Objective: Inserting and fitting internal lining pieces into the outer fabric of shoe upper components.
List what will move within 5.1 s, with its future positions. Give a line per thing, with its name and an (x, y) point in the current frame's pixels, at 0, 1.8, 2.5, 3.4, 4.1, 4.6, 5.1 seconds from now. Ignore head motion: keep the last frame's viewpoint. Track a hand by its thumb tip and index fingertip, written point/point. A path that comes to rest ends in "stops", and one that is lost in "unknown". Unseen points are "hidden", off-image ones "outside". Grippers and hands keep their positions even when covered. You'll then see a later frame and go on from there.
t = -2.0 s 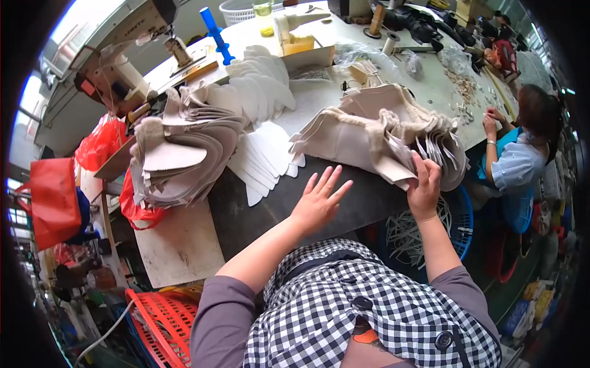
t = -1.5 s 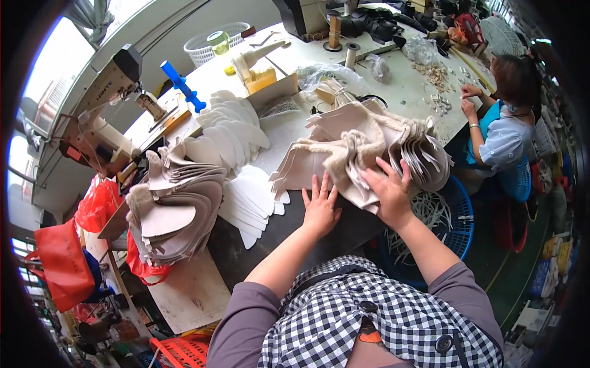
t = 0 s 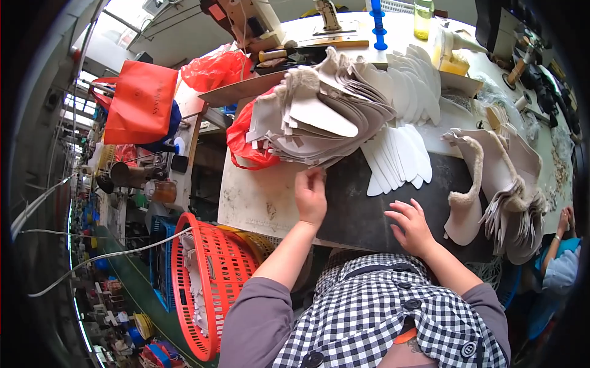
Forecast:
fur-trimmed beige shoe upper: hidden (344, 195) (343, 205) (392, 202) (392, 184) (379, 190) (382, 194)
white lining insert: hidden (408, 144) (436, 214) (347, 245) (352, 229) (349, 209) (348, 216)
left hand: (317, 175)/(318, 171) (412, 206)/(412, 178) (329, 227)/(332, 204) (360, 204)/(359, 199) (351, 213)/(350, 195) (336, 202)/(346, 189) (335, 207)/(349, 192)
right hand: (395, 228)/(389, 214) (417, 159)/(417, 160) (429, 231)/(423, 212) (363, 239)/(363, 234) (365, 217)/(364, 215) (367, 204)/(368, 195) (362, 208)/(360, 200)

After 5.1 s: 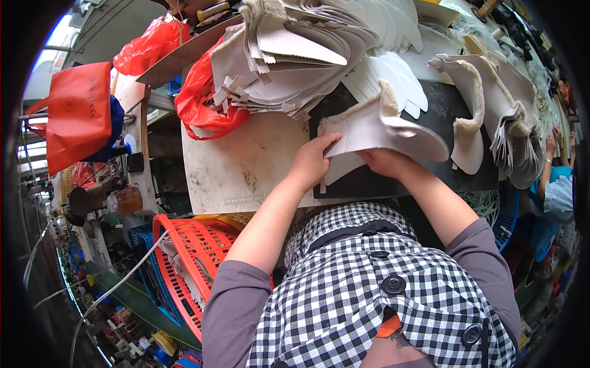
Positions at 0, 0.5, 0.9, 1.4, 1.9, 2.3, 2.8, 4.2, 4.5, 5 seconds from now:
white lining insert: (345, 164) (349, 160) (350, 161) (351, 161) (352, 158) (349, 160) (373, 154) hidden hidden hidden
left hand: (327, 156)/(340, 136) (328, 150)/(344, 133) (327, 166)/(333, 141) (326, 170)/(332, 146) (318, 173)/(325, 149) (362, 191)/(377, 170) (363, 185)/(357, 151) (356, 185)/(359, 156) (345, 152)/(350, 122) (334, 157)/(349, 141)
right hand: (360, 151)/(354, 143) (369, 145)/(363, 136) (370, 144)/(364, 135) (362, 149)/(363, 132) (365, 145)/(363, 133) (363, 145)/(363, 134) (387, 147)/(387, 142) (432, 135)/(428, 123) (372, 151)/(362, 127) (365, 156)/(357, 147)

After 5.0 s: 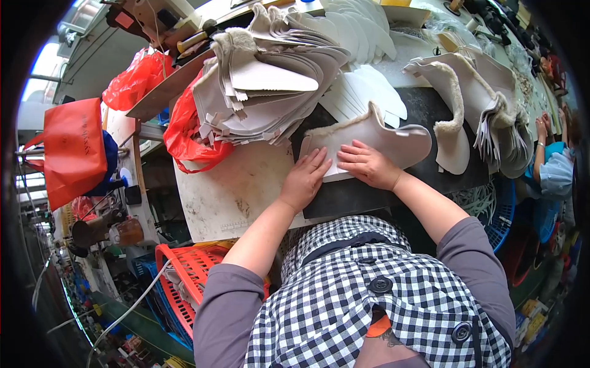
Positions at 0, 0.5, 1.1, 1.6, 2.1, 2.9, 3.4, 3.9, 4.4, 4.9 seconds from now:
stack of fur-trimmed beige shoe uppers: (493, 110) (493, 110) (493, 110) (493, 110) (493, 110) (489, 113) (487, 116) (471, 121) (476, 118) (478, 117)
fur-trimmed beige shoe upper: (449, 115) (449, 115) (449, 115) (449, 115) (470, 106) hidden hidden hidden hidden hidden
fur-trimmed beige shoe upper: (365, 145) (366, 148) (364, 153) (371, 155) (410, 154) (444, 99) (456, 103) (431, 114) (437, 118) hidden
left hand: (320, 177)/(332, 160) (329, 196)/(334, 168) (363, 180)/(371, 155) (362, 177)/(375, 174) (469, 102)/(454, 102) (464, 121)/(456, 128) (458, 148)/(457, 131) (448, 151)/(425, 128) (427, 132)/(429, 119) (463, 110)/(477, 108)
right hand: (349, 172)/(340, 165) (367, 196)/(350, 180) (409, 157)/(409, 140) (416, 172)/(412, 160) (444, 176)/(443, 157) (503, 152)/(508, 139) (484, 152)/(494, 136) (473, 187)/(475, 167) (471, 168)/(487, 131) (496, 137)/(502, 123)

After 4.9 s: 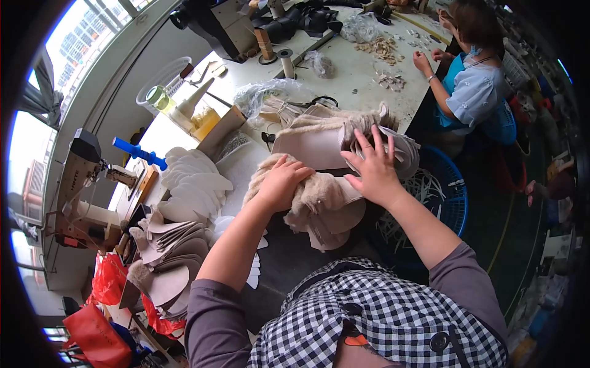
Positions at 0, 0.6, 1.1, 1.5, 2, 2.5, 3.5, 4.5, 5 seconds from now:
stack of fur-trimmed beige shoe uppers: (332, 166) (335, 155) (335, 154) (344, 154) (318, 143) (297, 101) (295, 109) stops
wooden-handled hammer: hidden hidden hidden hidden (382, 146) (382, 146) (382, 146) (375, 153) (372, 163)
left hand: (302, 190)/(315, 171) (273, 151)/(277, 129) (289, 166)/(296, 172) (329, 163)/(323, 168) (316, 176)/(304, 167) (264, 103)/(264, 113) (291, 219)/(285, 205) (313, 246)/(308, 222) unknown
right hand: (355, 175)/(349, 157) (413, 137)/(411, 128) (404, 132)/(388, 136) (385, 145)/(370, 141) (379, 148)/(362, 130) (329, 74)/(319, 74) (365, 90)/(357, 97) (382, 173)/(382, 157) (382, 180)/(380, 166)

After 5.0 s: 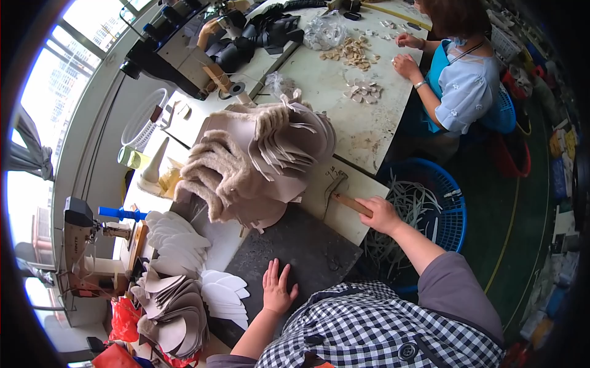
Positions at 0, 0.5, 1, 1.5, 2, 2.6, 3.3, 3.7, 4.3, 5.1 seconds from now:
wooden-handled hammer: (347, 200) (359, 197) (350, 194) (347, 191) stops
white lining insert: hidden hidden hidden hidden hidden hidden hidden (229, 268) (225, 271) (280, 333)
right hand: (361, 215)/(357, 200) (317, 192)/(318, 185) (310, 187)/(309, 179) (314, 200)/(310, 198) (223, 233)/(222, 220) (253, 254)/(235, 242) (277, 255)/(261, 246) (264, 276)/(253, 271) (237, 281)/(235, 280) (280, 332)/(274, 321)

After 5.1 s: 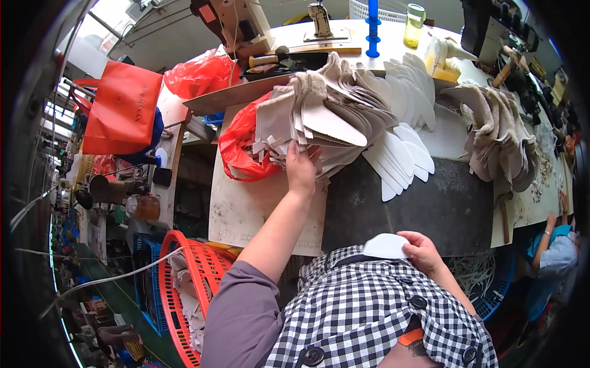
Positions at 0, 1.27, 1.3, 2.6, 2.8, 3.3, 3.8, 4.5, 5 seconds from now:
white lining insert: (385, 247) (437, 214) (447, 212) (364, 252) (366, 255) (380, 245) (389, 229) (378, 231) (386, 225)
fur-trimmed beige shoe upper: (318, 164) (399, 212) (404, 208) (414, 170) (429, 227) (411, 220) (419, 220) (412, 215) (406, 211)
left hand: (300, 142)/(305, 135) (395, 198)/(397, 207) (404, 199)/(404, 205) (387, 194)/(386, 188) (395, 223)/(394, 220) (399, 189)/(398, 187) (383, 219)/(386, 208) (362, 227)/(368, 216) (373, 252)/(382, 232)
right hand: (403, 246)/(399, 233) (444, 230)/(442, 223) (451, 230)/(451, 224) (383, 254)/(385, 247) (386, 256)/(391, 249) (394, 255)/(395, 243) (403, 225)/(402, 219) (392, 226)/(399, 213) (394, 216)/(394, 212)

